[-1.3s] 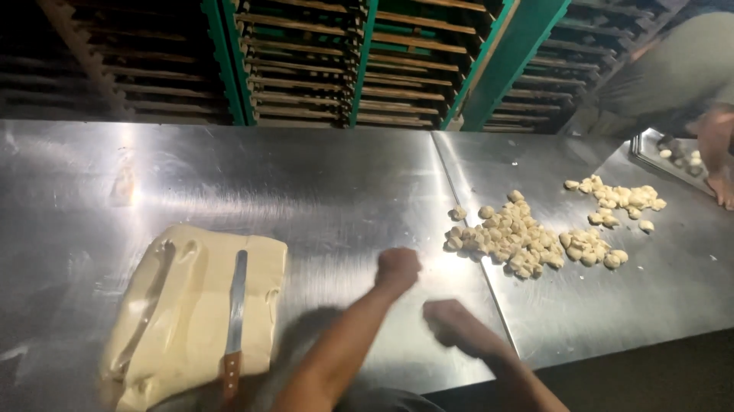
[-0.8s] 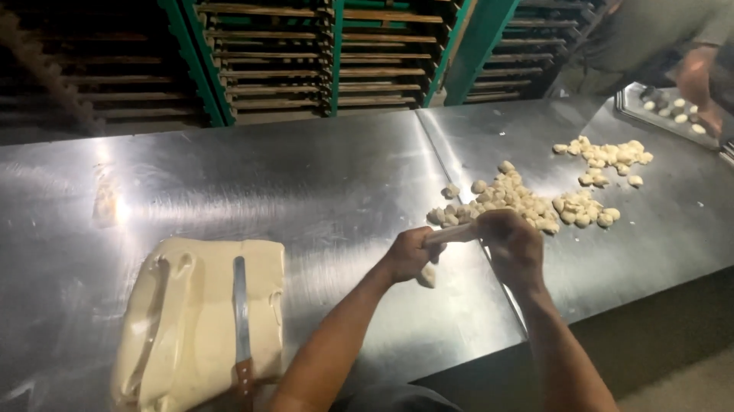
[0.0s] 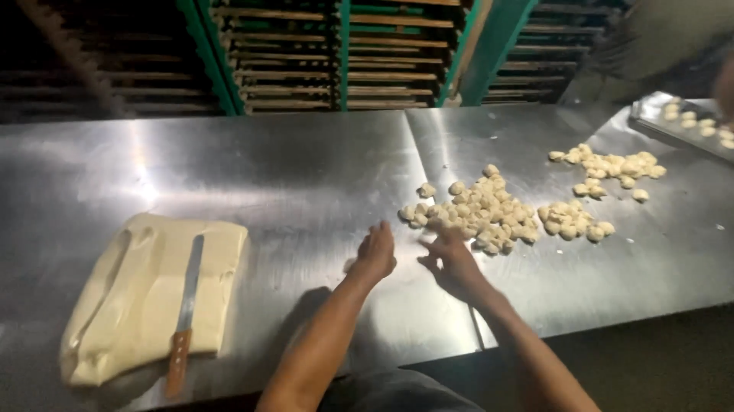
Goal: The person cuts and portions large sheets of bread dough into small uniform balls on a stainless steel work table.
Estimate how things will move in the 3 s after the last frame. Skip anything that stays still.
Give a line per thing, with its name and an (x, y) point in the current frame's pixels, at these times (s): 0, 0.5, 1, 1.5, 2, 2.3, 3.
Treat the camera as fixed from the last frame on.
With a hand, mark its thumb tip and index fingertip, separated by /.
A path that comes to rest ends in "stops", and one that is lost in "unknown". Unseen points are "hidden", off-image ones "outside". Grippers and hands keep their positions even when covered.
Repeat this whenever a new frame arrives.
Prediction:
hand-sized strip of dough: (353, 265) (407, 238) (378, 237) (346, 236) (389, 261) (409, 272) (394, 192)
small dough ball: hidden hidden hidden hidden hidden (420, 276) (455, 258)
left hand: (389, 251)/(390, 229) (418, 248)/(410, 252) (346, 243)/(350, 243) (340, 250)/(335, 248) (387, 279)/(387, 282) (397, 273)/(394, 273) (402, 202)/(402, 179)
right hand: (412, 269)/(414, 260) (420, 227)/(422, 217) (354, 277)/(359, 291) (356, 233)/(359, 225) (395, 250)/(391, 259) (407, 275)/(402, 292) (459, 245)/(460, 238)

